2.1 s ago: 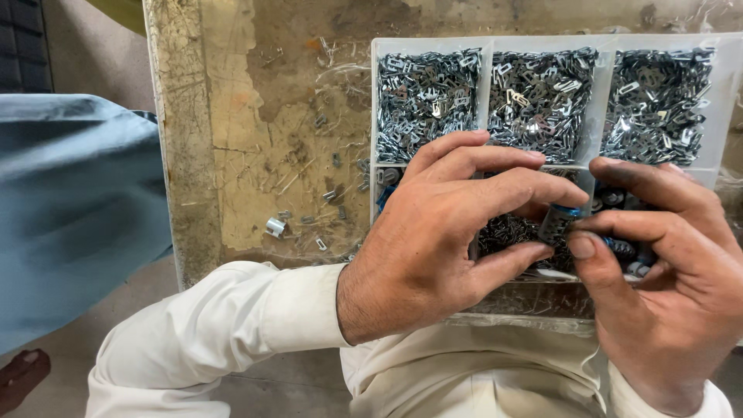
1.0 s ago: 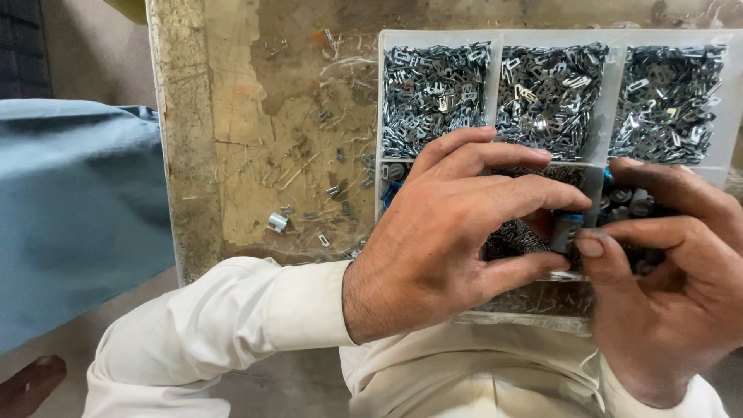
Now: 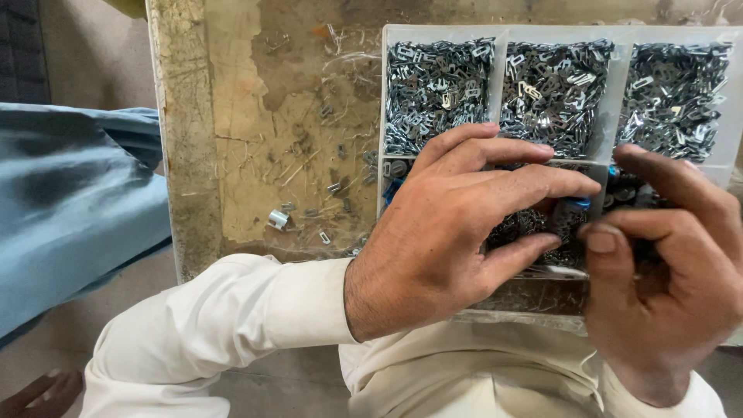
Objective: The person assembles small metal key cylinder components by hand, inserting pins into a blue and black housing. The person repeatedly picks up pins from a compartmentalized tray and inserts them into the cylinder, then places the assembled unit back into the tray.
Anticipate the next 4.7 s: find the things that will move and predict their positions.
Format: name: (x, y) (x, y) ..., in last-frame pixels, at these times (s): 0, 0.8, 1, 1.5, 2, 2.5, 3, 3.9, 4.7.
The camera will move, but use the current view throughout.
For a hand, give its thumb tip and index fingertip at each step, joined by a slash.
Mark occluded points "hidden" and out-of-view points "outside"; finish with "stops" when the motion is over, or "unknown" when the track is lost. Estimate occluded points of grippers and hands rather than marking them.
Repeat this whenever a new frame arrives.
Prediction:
blue and black key cylinder: (570, 216) (569, 217) (570, 224) (570, 227) (572, 226) (570, 217) (561, 252) (526, 393) (473, 355)
bunch of black-headed keys on a ring: hidden hidden hidden hidden hidden hidden outside outside (707, 325)
left hand: (553, 250)/(591, 190) (553, 256)/(589, 191) (559, 263)/(591, 195) (561, 269)/(586, 197) (560, 267)/(588, 194) (553, 250)/(597, 187) (548, 275)/(594, 229) outside/(523, 369) (482, 387)/(473, 332)
right hand: (599, 217)/(599, 224) (594, 230)/(610, 225) (600, 224)/(613, 225) (596, 213)/(608, 221) (601, 217)/(611, 225) (622, 228)/(609, 226) (637, 276)/(650, 250) outside (550, 346)/(561, 326)

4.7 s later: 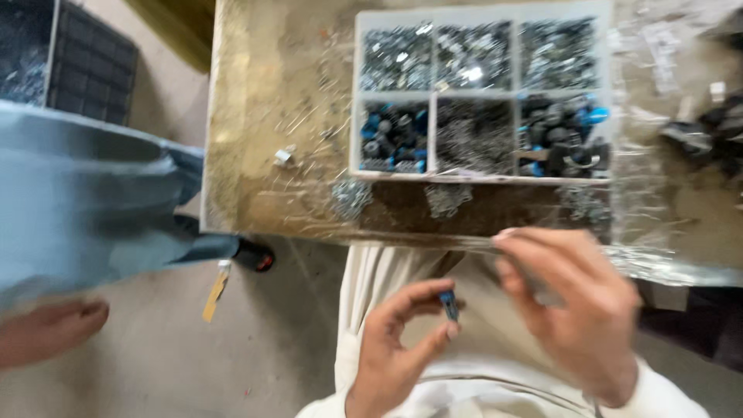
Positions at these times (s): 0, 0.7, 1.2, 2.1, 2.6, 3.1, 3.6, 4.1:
blue and black key cylinder: (449, 305) (375, 277) (398, 274) (456, 298) (419, 285) (411, 280) (454, 294) (458, 296)
left hand: (457, 332)/(450, 287) (384, 295)/(374, 257) (409, 294)/(395, 256) (459, 321)/(454, 274) (424, 309)/(415, 266) (420, 300)/(408, 262) (459, 318)/(453, 273) (465, 320)/(458, 277)
right hand: (502, 264)/(505, 239) (397, 242)/(387, 204) (434, 288)/(429, 267) (470, 300)/(473, 285) (432, 272)/(430, 245) (426, 289)/(427, 268) (468, 301)/(472, 286) (522, 292)/(520, 275)

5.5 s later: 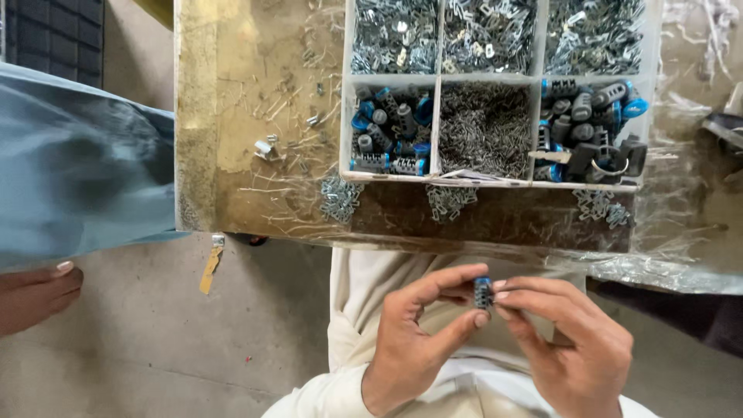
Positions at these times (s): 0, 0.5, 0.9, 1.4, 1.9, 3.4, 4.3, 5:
blue and black key cylinder: (482, 293) (469, 294) (389, 267) (374, 260) (380, 263) (424, 266) (450, 279) (483, 289)
left hand: (485, 322)/(481, 269) (471, 320)/(466, 267) (399, 289)/(385, 247) (385, 282)/(370, 241) (390, 286)/(377, 242) (432, 290)/(423, 243) (457, 305)/(450, 257) (489, 316)/(484, 268)
right hand: (503, 306)/(507, 291) (494, 302)/(489, 279) (401, 223)/(376, 186) (398, 235)/(371, 196) (430, 245)/(424, 225) (454, 279)/(456, 260) (541, 266)/(540, 246) (552, 265)/(566, 254)

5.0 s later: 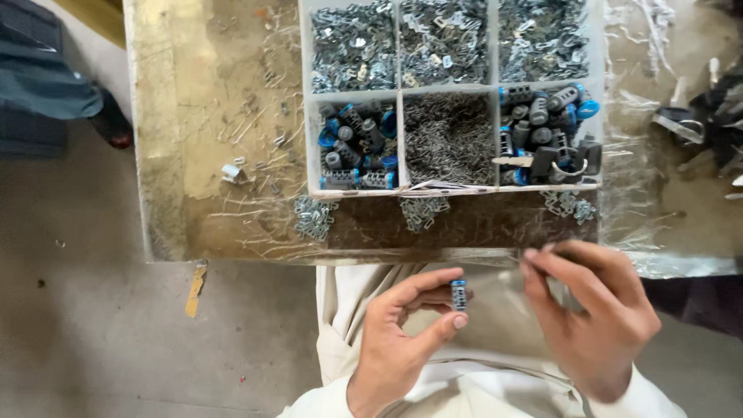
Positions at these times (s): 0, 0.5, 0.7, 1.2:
right hand: (523, 265)/(534, 254) (472, 306)/(479, 290) (476, 309)/(480, 295) (472, 302)/(471, 289)

